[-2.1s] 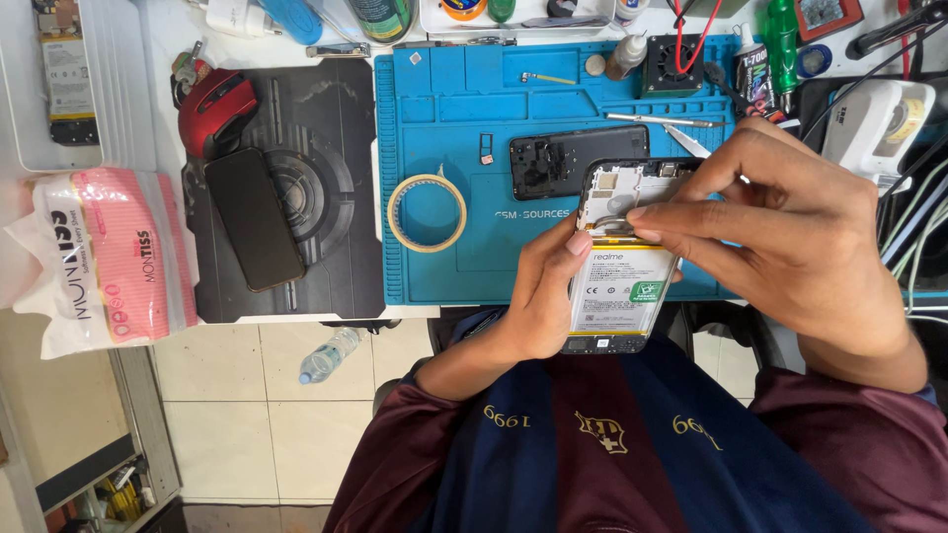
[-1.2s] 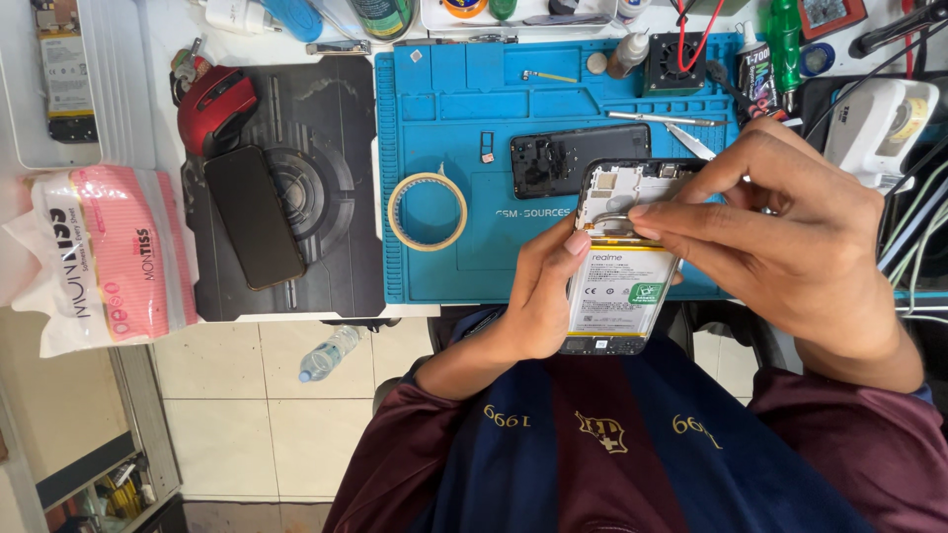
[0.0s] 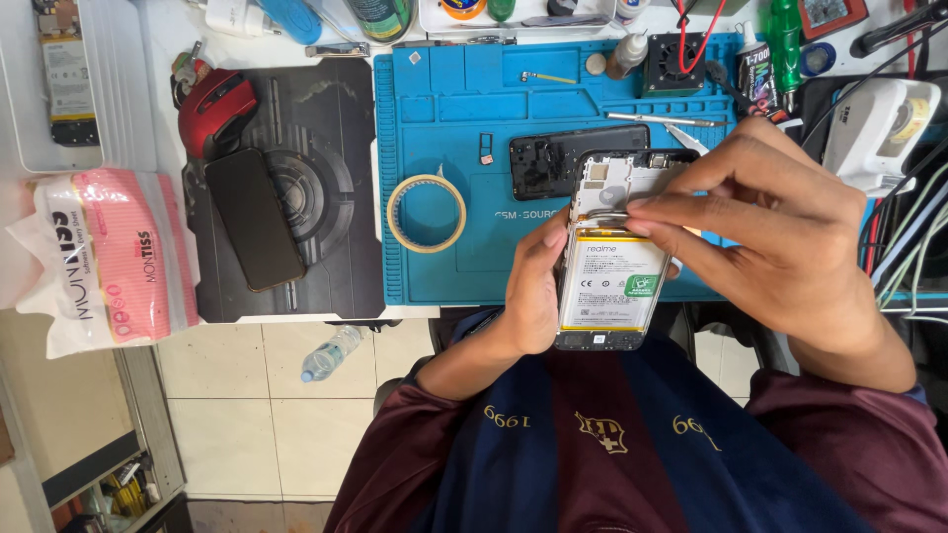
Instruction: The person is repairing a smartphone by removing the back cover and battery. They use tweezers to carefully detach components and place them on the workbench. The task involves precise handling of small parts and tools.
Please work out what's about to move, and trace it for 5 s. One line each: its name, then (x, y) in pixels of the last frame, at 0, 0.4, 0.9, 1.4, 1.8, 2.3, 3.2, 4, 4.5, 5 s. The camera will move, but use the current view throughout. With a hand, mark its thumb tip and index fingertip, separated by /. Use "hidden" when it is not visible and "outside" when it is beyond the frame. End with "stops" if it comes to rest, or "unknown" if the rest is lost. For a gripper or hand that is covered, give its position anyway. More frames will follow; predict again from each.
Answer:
opened phone frame with battery: (615, 250) (619, 250) (619, 252) (617, 253) (615, 252) (612, 249) (615, 252) (599, 227) (557, 198) (578, 219)
curved metal tweezers: (624, 215) (623, 214) (620, 215) (623, 217) (623, 215) (622, 214) (620, 214) (738, 185) (739, 199) (756, 221)
left hand: (557, 228)/(614, 203) (572, 227)/(618, 206) (573, 228)/(620, 210) (570, 230)/(618, 207) (571, 229)/(617, 204) (567, 229)/(615, 203) (573, 229)/(617, 208) (540, 184)/(626, 175) (511, 174)/(570, 144) (558, 225)/(523, 153)
right hand: (636, 222)/(641, 198) (638, 224)/(637, 199) (635, 223)/(633, 199) (641, 229)/(638, 201) (638, 227)/(635, 203) (640, 229)/(636, 202) (628, 224)/(634, 202) (742, 177)/(749, 165) (717, 198)/(719, 181) (646, 271)/(682, 202)

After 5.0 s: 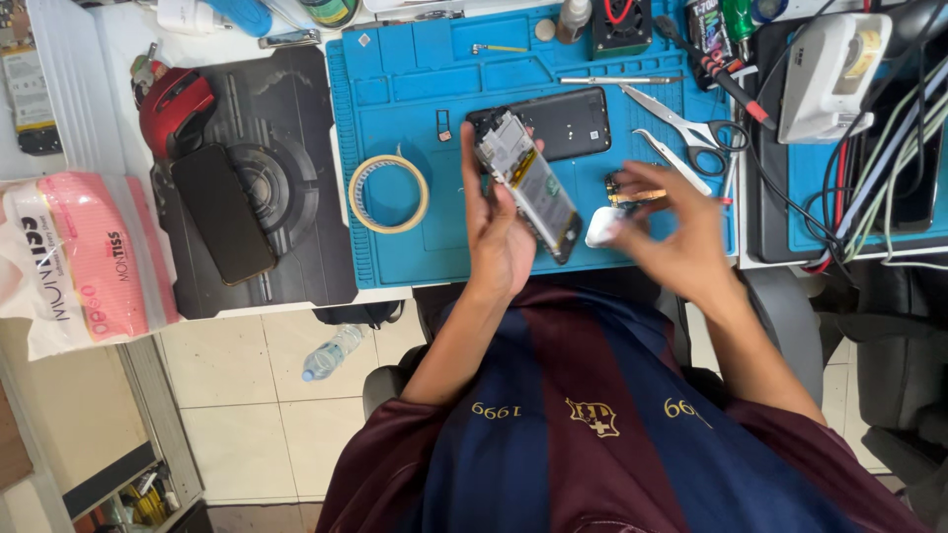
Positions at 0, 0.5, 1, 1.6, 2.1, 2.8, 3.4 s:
opened phone frame with battery: (527, 185) (597, 225) (579, 245) (542, 229) (524, 224) (536, 223) (528, 249)
left hand: (497, 188)/(466, 124) (532, 256)/(513, 171) (480, 244)/(473, 193) (240, 190)/(118, 208) (250, 193)/(130, 188) (566, 230)/(572, 173) (608, 233)/(628, 162)
right hand: (600, 231)/(627, 158) (619, 282)/(648, 174) (607, 288)/(611, 206) (575, 270)/(570, 197) (555, 260)/(546, 194) (654, 209)/(652, 167) (648, 227)/(650, 171)

